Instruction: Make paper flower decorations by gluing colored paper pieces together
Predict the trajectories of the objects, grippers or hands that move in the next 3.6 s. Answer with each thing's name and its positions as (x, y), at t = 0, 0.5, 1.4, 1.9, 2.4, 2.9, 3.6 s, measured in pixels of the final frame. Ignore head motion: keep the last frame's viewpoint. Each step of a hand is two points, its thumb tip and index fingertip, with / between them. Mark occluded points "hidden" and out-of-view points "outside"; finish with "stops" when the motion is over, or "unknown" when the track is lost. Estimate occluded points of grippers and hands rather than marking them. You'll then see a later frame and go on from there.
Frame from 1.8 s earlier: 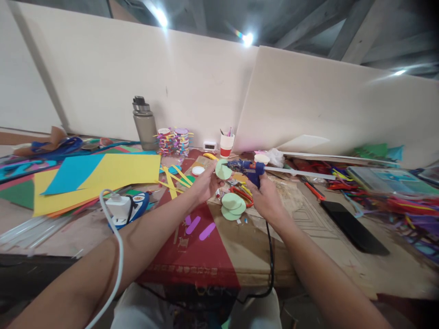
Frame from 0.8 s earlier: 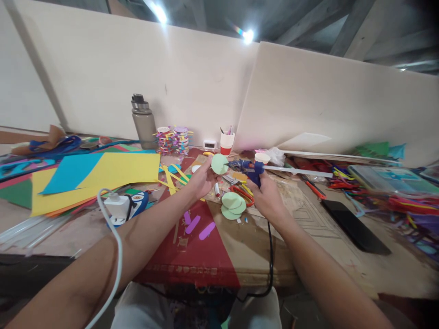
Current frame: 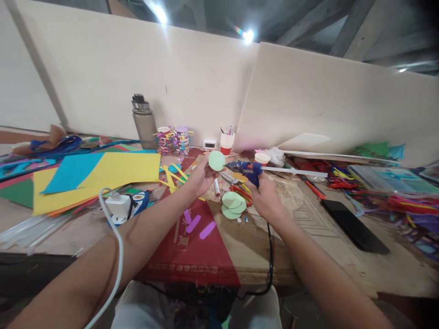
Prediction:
green and blue paper circle: (217, 161) (217, 162) (221, 165) (220, 164) (224, 170) (221, 165) (219, 164)
left hand: (210, 150)/(219, 154) (212, 151)/(220, 155) (217, 156)/(225, 163) (213, 156)/(223, 160) (219, 159)/(229, 165) (216, 157)/(224, 163) (213, 156)/(222, 157)

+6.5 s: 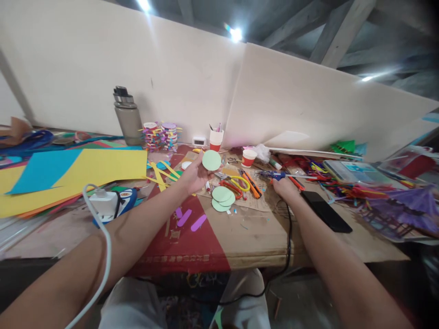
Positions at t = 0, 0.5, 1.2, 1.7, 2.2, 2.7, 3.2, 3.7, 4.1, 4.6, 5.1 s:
green and blue paper circle: (221, 194) (221, 194) (221, 189) (235, 163) (223, 166) (225, 169) (227, 173) (225, 170) (227, 172) (228, 177) (228, 180)
left hand: (202, 149)/(216, 153) (197, 149)/(211, 152) (197, 150)/(210, 154) (209, 157)/(220, 164) (214, 158)/(223, 166) (218, 162)/(226, 167) (220, 164)/(229, 169) (228, 173)/(227, 171) (229, 175)/(228, 174) (227, 179)/(225, 183) (229, 182)/(229, 186)

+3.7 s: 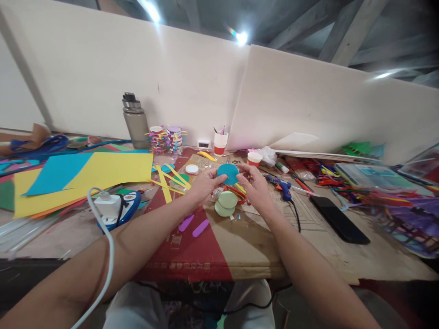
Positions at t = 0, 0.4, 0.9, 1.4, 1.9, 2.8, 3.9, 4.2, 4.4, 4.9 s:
green and blue paper circle: (228, 174) (230, 176) (231, 182) (231, 185) (231, 185) (231, 181) (228, 181) (234, 181) (234, 179) (227, 178)
left hand: (231, 177)/(231, 175) (233, 179)/(232, 178) (230, 183)/(228, 187) (233, 186)/(232, 190) (234, 188)/(234, 191) (236, 185)/(233, 190) (230, 181)/(227, 186) (222, 166)/(223, 176) (222, 164)/(225, 176) (225, 173)/(225, 179)
right hand: (235, 178)/(237, 167) (237, 177)/(238, 180) (238, 176)/(236, 179) (233, 179)/(233, 181) (232, 180)/(232, 183) (231, 180)/(232, 182) (222, 191)/(227, 167) (225, 187)/(234, 170) (226, 186)/(234, 171) (232, 181)/(235, 169)

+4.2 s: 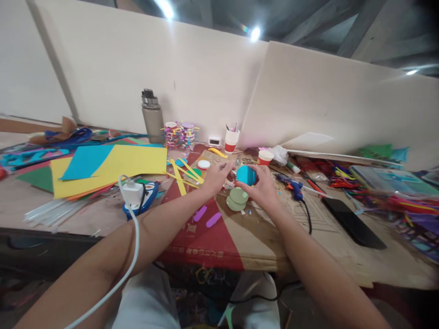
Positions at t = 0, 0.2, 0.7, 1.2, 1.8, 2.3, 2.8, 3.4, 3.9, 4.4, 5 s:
blue hot glue gun: (294, 186) (294, 186) (294, 186) (294, 186) (294, 186) (294, 186) (294, 186) (294, 186) (291, 182) (301, 171) (260, 153)
green and blue paper circle: (246, 176) (245, 174) (238, 173) (230, 168) (242, 206) (240, 210) stops
green and blue paper circle: (239, 196) (239, 196) (239, 196) (235, 197) (237, 185) (239, 174) (224, 161) (230, 168) (217, 158) (219, 160) (219, 161)
green and blue paper circle: (235, 205) (235, 205) (235, 205) (234, 204) (258, 174) (241, 178) (247, 184) (239, 197) stops
left hand: (235, 161)/(235, 171) (236, 159)/(237, 171) (237, 169)/(237, 174) (231, 162)/(230, 163) (248, 201)/(248, 201) (236, 163)/(243, 173) (228, 160)/(229, 157) (233, 170)/(235, 163) (218, 157)/(220, 153) (219, 161)/(219, 155) (219, 163)/(221, 155)
right hand: (237, 182)/(246, 166) (238, 181)/(246, 167) (244, 176)/(247, 165) (232, 214)/(230, 197) (260, 170)/(260, 179) (243, 180)/(236, 176) (248, 178)/(245, 178) (269, 171)/(269, 167) (288, 188)/(290, 187) (292, 180)/(298, 178) (254, 165)/(254, 161)

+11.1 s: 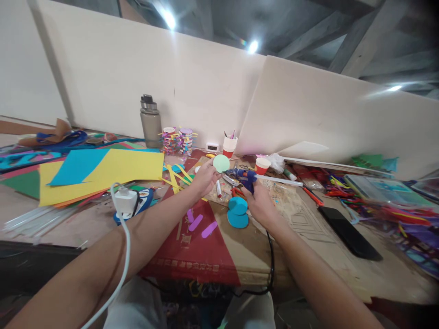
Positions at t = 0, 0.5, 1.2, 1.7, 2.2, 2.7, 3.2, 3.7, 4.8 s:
blue hot glue gun: (246, 177) (245, 176) (256, 173) (253, 173) (253, 174) (250, 176) (255, 173) (255, 173) (248, 177)
green and blue paper circle: (221, 164) (227, 169) stops
left hand: (222, 171)/(225, 158) (228, 175)/(233, 164) (230, 177)/(235, 166) (228, 177)/(233, 164) (230, 178)/(234, 167) (230, 176)/(234, 168) (227, 174)/(231, 161) (229, 178)/(235, 166) (228, 175)/(233, 165)
right hand: (243, 186)/(242, 177) (242, 186)/(241, 178) (252, 181)/(251, 173) (249, 182)/(248, 176) (250, 182)/(249, 175) (246, 184)/(246, 178) (252, 182)/(251, 173) (252, 182)/(251, 174) (245, 186)/(244, 178)

